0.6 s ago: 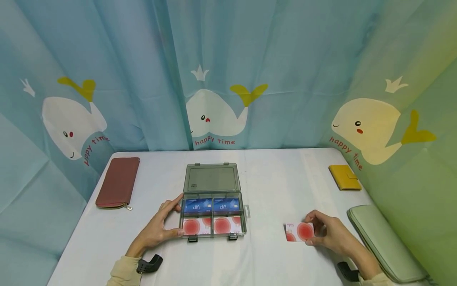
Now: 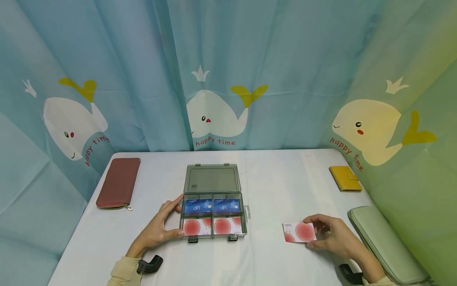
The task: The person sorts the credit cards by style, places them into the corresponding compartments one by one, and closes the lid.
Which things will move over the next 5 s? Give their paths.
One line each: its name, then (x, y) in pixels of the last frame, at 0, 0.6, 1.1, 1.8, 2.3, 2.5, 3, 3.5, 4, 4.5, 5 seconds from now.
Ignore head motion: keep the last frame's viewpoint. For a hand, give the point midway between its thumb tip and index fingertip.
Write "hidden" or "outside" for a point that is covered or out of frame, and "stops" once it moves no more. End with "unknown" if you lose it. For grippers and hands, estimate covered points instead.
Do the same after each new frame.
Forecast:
red and white credit card: (299, 232) (282, 223) (262, 222) (240, 222) (233, 223) (232, 223) (232, 224) (227, 226) stops
right hand: (315, 235) (299, 224) (278, 223) (256, 223) (249, 224) (248, 224) (248, 226) (251, 209) (252, 181) stops

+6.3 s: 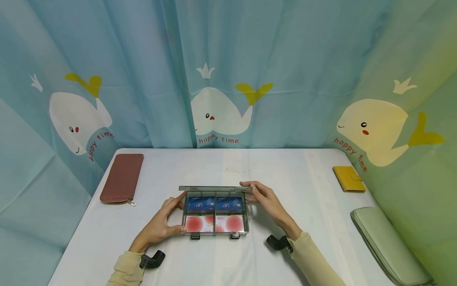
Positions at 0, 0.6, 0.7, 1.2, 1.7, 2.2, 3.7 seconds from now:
left hand: (195, 211) (191, 208) (191, 207) (195, 209) (200, 217) (201, 221) (207, 222)
right hand: (255, 186) (249, 200) (248, 202) (247, 205) (247, 225) (244, 218) (239, 219)

